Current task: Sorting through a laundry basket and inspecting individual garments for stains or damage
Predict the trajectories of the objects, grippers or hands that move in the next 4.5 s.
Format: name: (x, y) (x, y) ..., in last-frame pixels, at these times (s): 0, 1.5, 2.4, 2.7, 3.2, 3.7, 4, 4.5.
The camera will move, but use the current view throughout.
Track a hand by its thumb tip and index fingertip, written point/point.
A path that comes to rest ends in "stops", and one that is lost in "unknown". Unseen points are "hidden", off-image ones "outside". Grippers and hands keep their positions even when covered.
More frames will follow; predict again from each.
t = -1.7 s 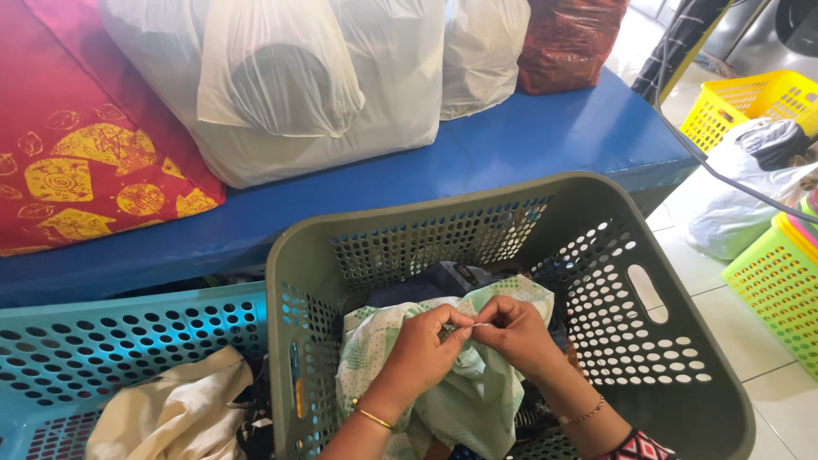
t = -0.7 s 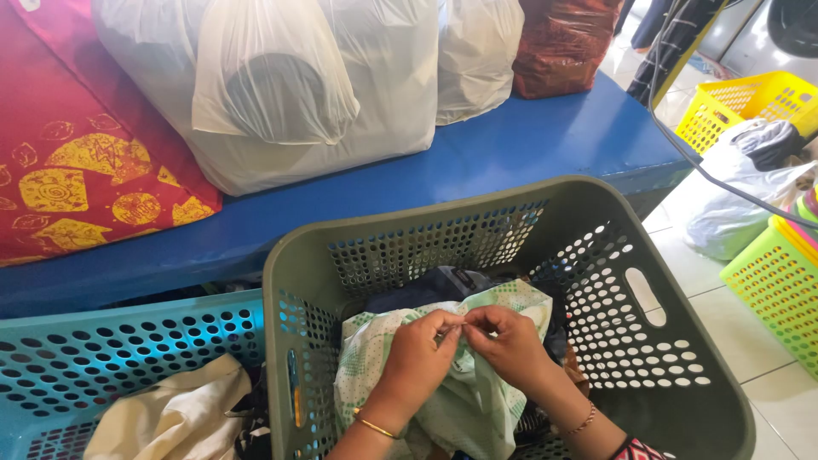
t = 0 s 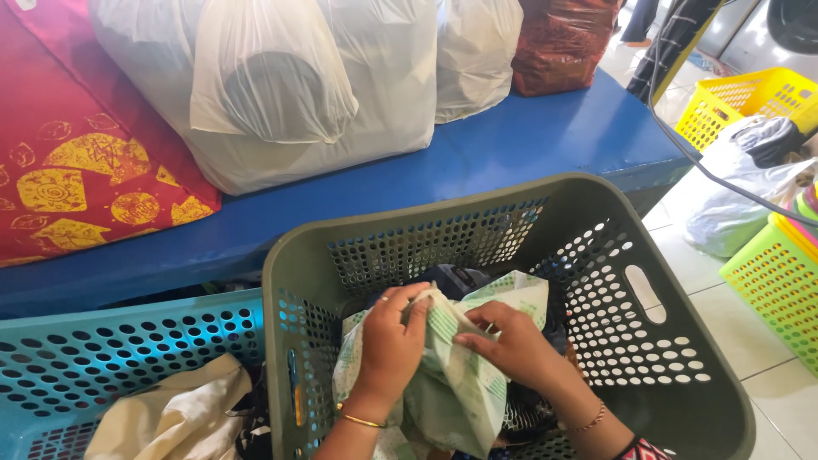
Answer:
light green patterned cloth: (447, 364) (451, 345) (447, 352) (437, 370) (442, 369) stops
left hand: (428, 304)/(429, 288) (413, 300)/(391, 313) (400, 285)/(401, 289) (441, 317)/(445, 320) (450, 320)/(458, 321) (458, 332)/(461, 330) stops
right hand: (462, 339)/(469, 326) (529, 285)/(532, 265) (540, 279)/(538, 276) (465, 336)/(460, 323) (465, 332)/(462, 323) (469, 340)/(467, 335) stops

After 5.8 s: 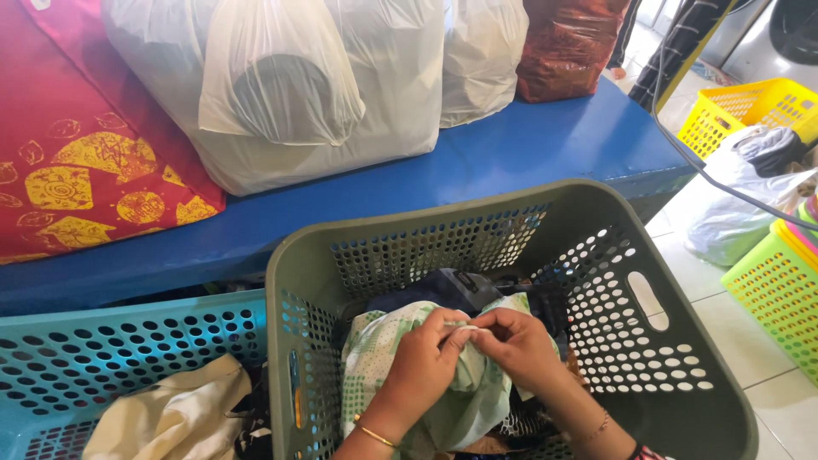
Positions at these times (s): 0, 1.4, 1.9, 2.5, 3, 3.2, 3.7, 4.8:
left hand: (465, 335)/(463, 325) (462, 339)/(465, 335) (462, 337)/(460, 327) (451, 325)/(446, 312) (457, 329)/(449, 315) (458, 330)/(452, 317) (451, 324)/(451, 326) (457, 331)/(464, 326)
right hand: (475, 336)/(470, 333) (481, 337)/(478, 333) (476, 349)/(471, 348) (462, 350)/(464, 331) (475, 335)/(471, 326) (476, 339)/(473, 330) (482, 357)/(468, 350) (476, 339)/(467, 330)

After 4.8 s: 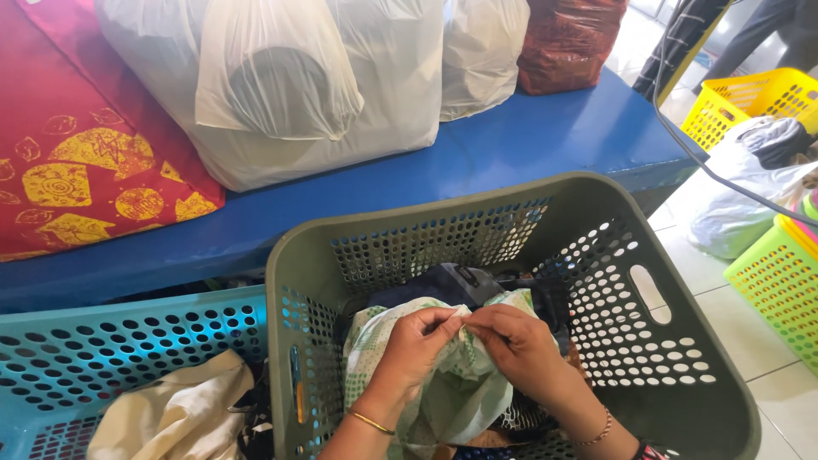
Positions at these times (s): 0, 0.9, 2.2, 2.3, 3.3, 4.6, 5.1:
light green patterned cloth: (450, 371) (451, 374) (455, 374) (455, 374) (451, 369) (454, 330) (453, 322)
left hand: (457, 324)/(464, 319) (461, 337)/(465, 331) (468, 338)/(471, 329) (467, 336)/(471, 329) (441, 324)/(442, 316) (364, 269)/(367, 270) (369, 276)/(374, 282)
right hand: (475, 333)/(466, 323) (473, 335)/(470, 317) (477, 337)/(473, 335) (476, 336)/(471, 333) (495, 310)/(491, 301) (546, 280)/(561, 274) (574, 269)/(589, 271)

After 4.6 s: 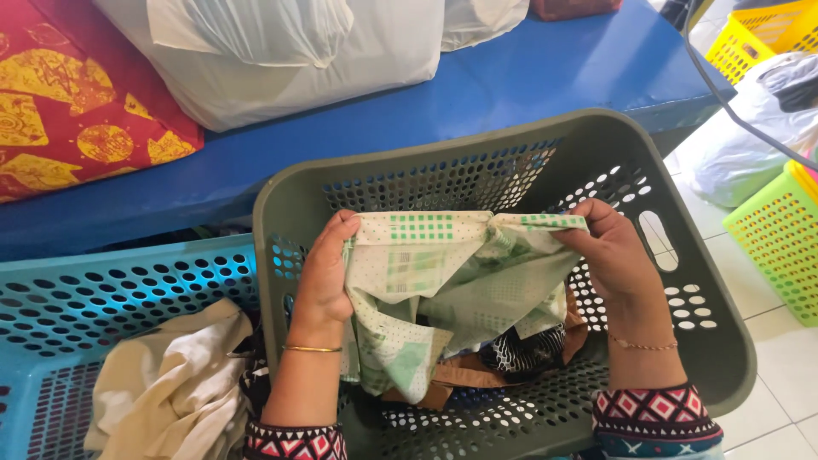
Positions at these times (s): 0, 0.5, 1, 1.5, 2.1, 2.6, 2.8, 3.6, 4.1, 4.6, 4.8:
light green patterned cloth: (454, 284) (453, 275) (453, 287) (465, 291) (433, 313) (435, 313) (435, 313) (437, 313) stops
left hand: (358, 219)/(361, 221) (364, 227)/(369, 234) (375, 231)/(355, 243) (420, 254)/(401, 252) (449, 277)/(447, 280) (453, 277)/(460, 277) (455, 276)/(460, 278) (458, 279)/(462, 272) (464, 283)/(468, 272) (464, 291)/(468, 273) (441, 281)/(453, 261)
right hand: (553, 231)/(569, 225) (583, 220)/(599, 222) (585, 258)/(573, 251) (590, 227)/(584, 221) (485, 301)/(473, 295) (472, 291)/(468, 284) (473, 289)/(468, 280) (470, 290)/(467, 286) (472, 289)/(476, 278) (477, 281)/(472, 272) (476, 283)/(475, 265)

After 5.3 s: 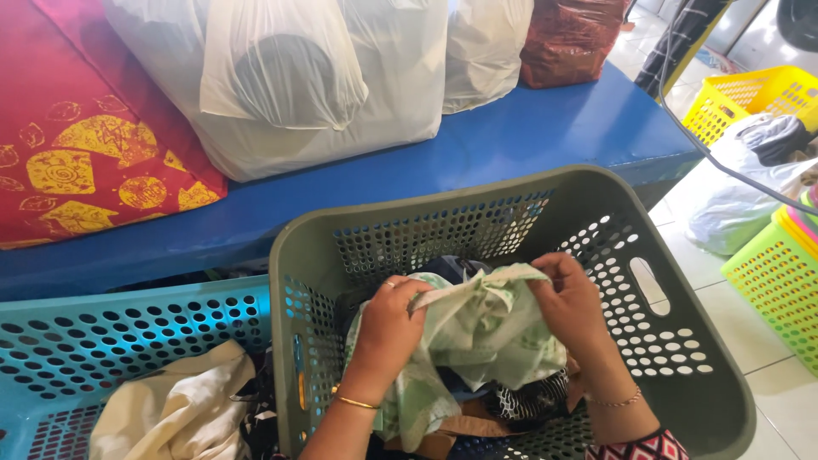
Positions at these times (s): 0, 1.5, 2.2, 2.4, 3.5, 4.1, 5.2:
light green patterned cloth: (455, 335) (465, 320) (449, 350) stops
left hand: (421, 307)/(430, 290) (410, 274)/(407, 276) (457, 317)/(457, 318) (457, 315)/(457, 320) (462, 324)/(462, 318) (461, 319)/(463, 317) (468, 328)/(464, 311)
right hand: (530, 279)/(534, 270) (563, 258)/(564, 244) (477, 334)/(472, 324) (474, 333)/(471, 326) (477, 331)/(470, 322) (476, 329)/(473, 322) (483, 324)/(477, 318)

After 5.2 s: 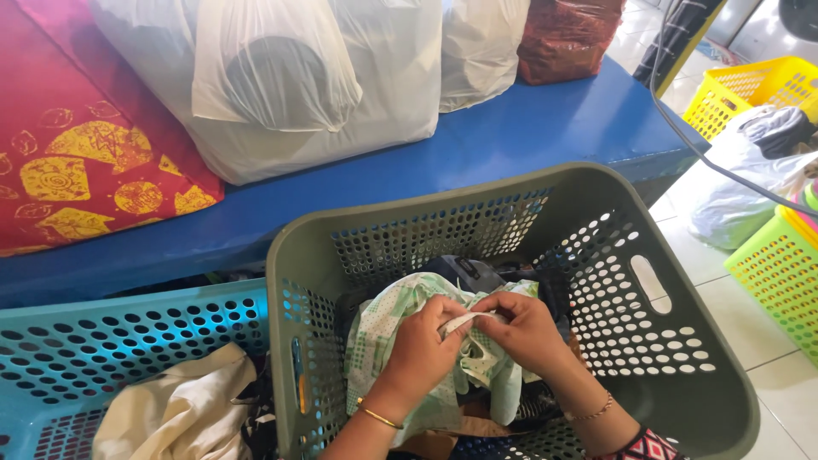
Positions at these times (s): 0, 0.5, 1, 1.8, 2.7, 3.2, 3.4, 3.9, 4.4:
light green patterned cloth: (447, 353) (450, 342) (469, 324) (458, 308) (461, 311) (458, 310) (454, 296) (452, 283) (469, 230)
left hand: (466, 329)/(462, 311) (427, 311)/(434, 292) (404, 284)/(407, 280) (353, 266)/(357, 257) (362, 270)/(362, 261) (344, 262)/(348, 254) (339, 268)/(345, 248) (337, 281)/(331, 231) (347, 153)/(345, 122)
right hand: (482, 325)/(475, 318) (491, 321)/(487, 306) (542, 265)/(539, 274) (560, 256)/(557, 260) (555, 260)/(557, 258) (565, 283)/(565, 272) (591, 247)/(588, 247) (610, 236)/(594, 230) (641, 166)/(629, 162)

